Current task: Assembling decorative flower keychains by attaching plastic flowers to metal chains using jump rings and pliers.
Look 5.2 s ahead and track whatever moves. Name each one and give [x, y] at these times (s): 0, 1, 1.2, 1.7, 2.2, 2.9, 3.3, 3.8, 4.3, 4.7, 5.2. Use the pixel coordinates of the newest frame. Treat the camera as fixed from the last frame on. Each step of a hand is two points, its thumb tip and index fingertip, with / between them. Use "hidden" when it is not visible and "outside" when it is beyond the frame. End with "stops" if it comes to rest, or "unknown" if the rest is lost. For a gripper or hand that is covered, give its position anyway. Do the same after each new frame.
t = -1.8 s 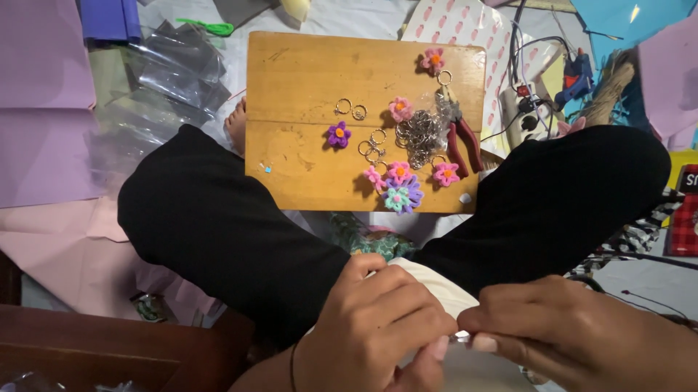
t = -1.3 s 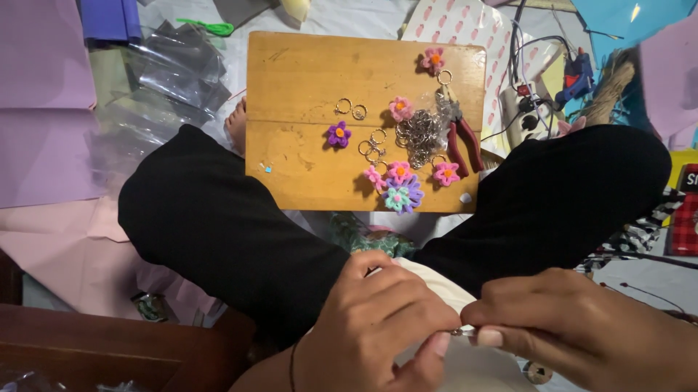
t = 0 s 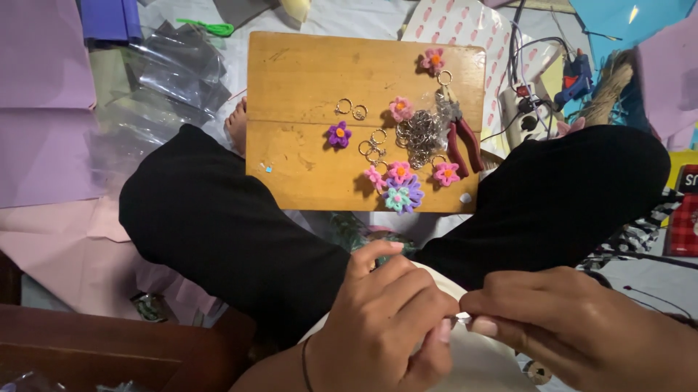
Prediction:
black-handled scissors: [467, 319] [466, 319] [464, 315] [469, 318] [463, 316] [478, 320] [476, 308] [468, 311] [468, 309] [463, 303] [464, 313]
metal key ring with chain: [456, 317] [452, 319] [451, 316] [453, 319] [453, 315] [440, 306] [433, 300] [447, 305] [453, 309] [452, 303] [456, 313]
left hand: [440, 324]/[449, 316] [438, 326]/[447, 327] [438, 321]/[448, 326] [442, 323]/[451, 325] [439, 322]/[444, 329] [422, 308]/[428, 320] [423, 303]/[432, 311] [438, 309]/[442, 305] [444, 315]/[447, 311] [437, 309]/[445, 301] [448, 319]/[451, 308]
right hand: [489, 332]/[468, 327] [491, 329]/[469, 311] [477, 321]/[470, 300] [487, 329]/[474, 323] [503, 327]/[475, 307] [504, 331]/[471, 318] [495, 328]/[474, 316] [480, 318]/[466, 313] [476, 306]/[468, 334] [482, 328]/[459, 306] [478, 331]/[467, 329]

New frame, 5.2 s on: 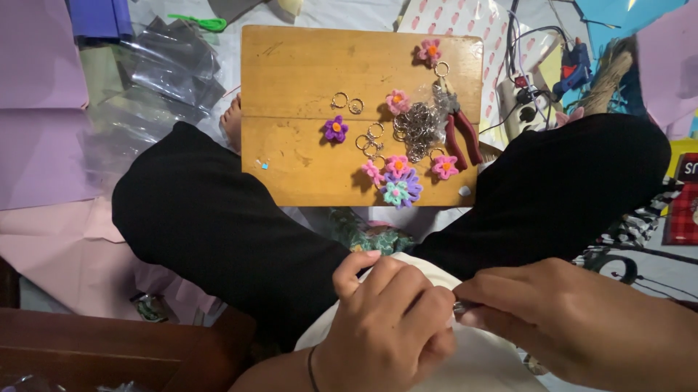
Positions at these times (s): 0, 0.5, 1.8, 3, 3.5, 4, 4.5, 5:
black-handled scissors: [464, 308] [468, 311] [632, 293] [613, 258] [462, 294] hidden hidden hidden
metal key ring with chain: [455, 308] [461, 311] [450, 310] [452, 303] [450, 297] [404, 268] [360, 240] [350, 226]
left hand: [446, 314]/[449, 302] [450, 314]/[453, 310] [439, 319]/[434, 330] [439, 310]/[439, 317] [437, 306]/[434, 314] [397, 273]/[402, 288] [361, 248]/[378, 249] [343, 224]/[363, 221]
right hand: [478, 325]/[467, 324] [478, 323]/[472, 341] [484, 312]/[476, 299] [473, 312]/[464, 294] [484, 310]/[471, 296] [476, 182]/[466, 180] [403, 141]/[408, 140] [372, 146]/[377, 143]

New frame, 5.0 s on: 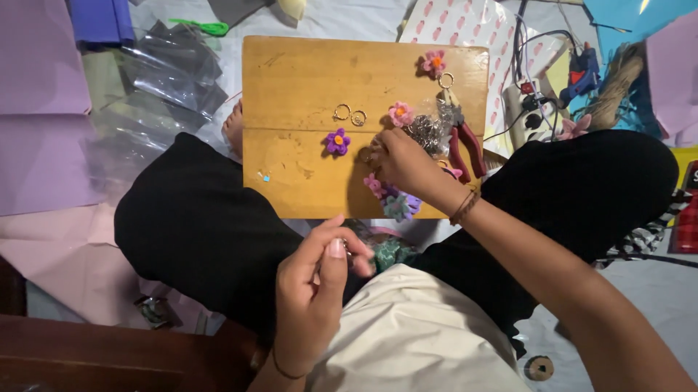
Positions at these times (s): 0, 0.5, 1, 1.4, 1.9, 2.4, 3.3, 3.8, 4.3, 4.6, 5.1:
black-handled scissors: hidden [401, 165] [422, 179] stops
pink flower with orange center: [373, 184] [373, 184] [434, 199] [466, 275] [468, 298] [470, 299] [506, 346] [478, 342] [469, 340] stops
metal key ring with chain: [347, 248] [367, 255] [390, 262] [410, 268] [437, 288] [436, 287] [443, 323] [443, 312] [449, 323] [451, 323] [454, 324]
left hand: [340, 247]/[361, 243] [343, 246]/[357, 250] [359, 253]/[364, 247] [402, 277]/[410, 269] [430, 294]/[434, 286] [424, 296]/[436, 285] [435, 329]/[441, 354] [433, 318]/[438, 316] [447, 327]/[447, 315] [447, 323]/[445, 320] [454, 335]/[449, 330]
right hand: [373, 156]/[378, 151] [373, 193]/[379, 179] [446, 198]/[444, 182] [474, 266]/[454, 241] [458, 317]/[467, 275] [459, 319]/[468, 283] [497, 353]/[497, 291] [458, 359]/[483, 322] [456, 354]/[474, 319] [461, 361]/[478, 325] [452, 357]/[471, 329]

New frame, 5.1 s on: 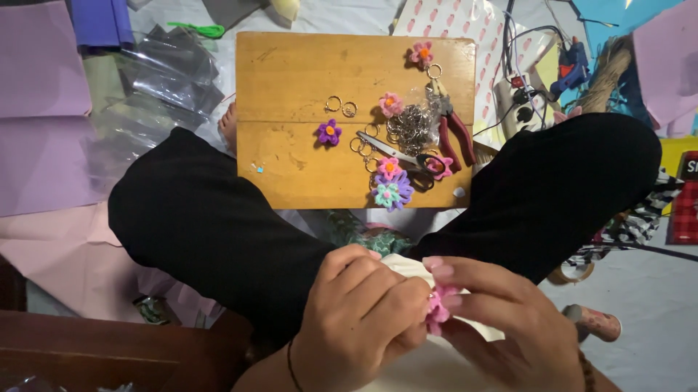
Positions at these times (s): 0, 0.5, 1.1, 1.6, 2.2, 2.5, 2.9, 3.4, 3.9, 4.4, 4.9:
pink flower with orange center: [440, 305] [448, 288] [449, 349] [423, 366] [423, 344] [432, 295] [435, 298] [425, 287] [437, 301] [435, 302] [424, 285]
metal key ring with chain: [430, 293] [433, 294] hidden hidden hidden [454, 288] [456, 291] [458, 296] [460, 300] [447, 279] [443, 261]
left hand: [430, 303]/[424, 297] [427, 299]/[428, 287] [449, 317]/[430, 305] [439, 335]/[435, 332] [436, 310]/[441, 310] [389, 265]/[442, 254] [437, 320]/[449, 281] [435, 301]/[447, 276] [436, 323]/[441, 288] [432, 312]/[441, 300] [431, 295]/[438, 281]
right hand: [435, 333]/[450, 302] [441, 333]/[455, 301] [468, 324]/[458, 308] [486, 363]/[462, 337] [486, 352]/[467, 320] [477, 323]/[473, 294] [471, 311]/[472, 287] [456, 283]/[456, 276] [462, 295]/[463, 280] [464, 303]/[460, 290] [479, 282]/[476, 269]

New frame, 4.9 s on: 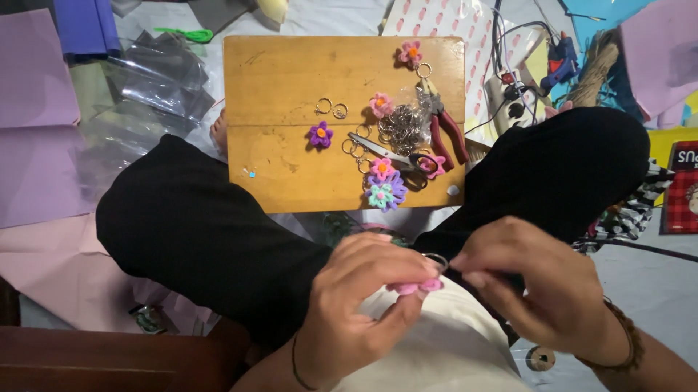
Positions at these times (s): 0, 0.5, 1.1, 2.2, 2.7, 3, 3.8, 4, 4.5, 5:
pink flower with orange center: [416, 286] [371, 262] [369, 241] [356, 232] [373, 272] [381, 287] [403, 319] [403, 318] [408, 325] [408, 330]
red-handled pliers: [440, 117] [440, 117] [440, 110] [560, 167] [499, 258] [493, 273] [522, 304] [522, 301] [520, 312] [523, 320]
left hand: [423, 296]/[429, 283] [383, 267]/[379, 253] [380, 250]/[375, 234] [374, 237]/[368, 217] [396, 271]/[384, 254] [417, 290]/[394, 268] [416, 319]/[415, 313] [417, 317]/[418, 314] [422, 323]/[426, 321] [415, 324]/[424, 328]
right hand: [471, 281]/[468, 268] [475, 131]/[474, 123] [439, 141]/[449, 127] [515, 227]/[514, 192] [482, 281]/[493, 273] [478, 277]/[487, 267] [525, 297]/[570, 238] [508, 291]/[524, 299] [501, 330]/[536, 308] [528, 352]/[554, 326]

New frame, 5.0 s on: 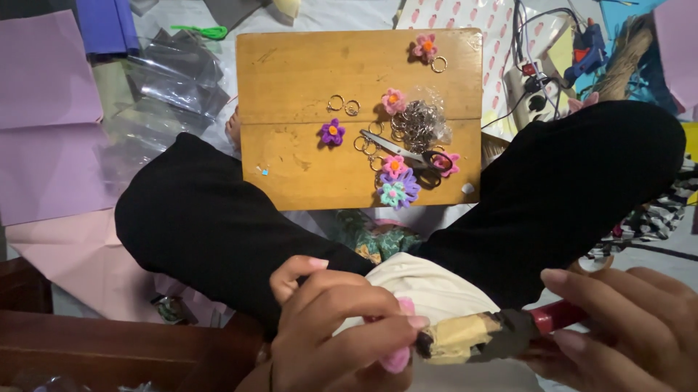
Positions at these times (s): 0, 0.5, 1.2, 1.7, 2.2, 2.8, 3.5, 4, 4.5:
pink flower with orange center: [399, 335] [405, 340] [376, 335] [392, 343] [393, 349] [394, 365] [384, 314] [358, 298] [361, 304]
red-handled pliers: [518, 330] [513, 341] [479, 352] [494, 374] [503, 373] [503, 376] [499, 371] [503, 365] [508, 373]
left hand: [407, 329]/[415, 335] [418, 337]/[415, 337] [390, 342]/[395, 339] [393, 361]/[404, 351] [397, 365]/[409, 360] [405, 379]/[416, 364] [394, 332]/[407, 311] [374, 320]/[380, 299] [374, 328]/[385, 304]
right hand: [534, 360]/[561, 335] [530, 362]/[514, 290] [517, 383]/[475, 344] outside/[479, 379] [540, 390]/[524, 387] outside outside [508, 384]/outside [525, 381]/[524, 381]

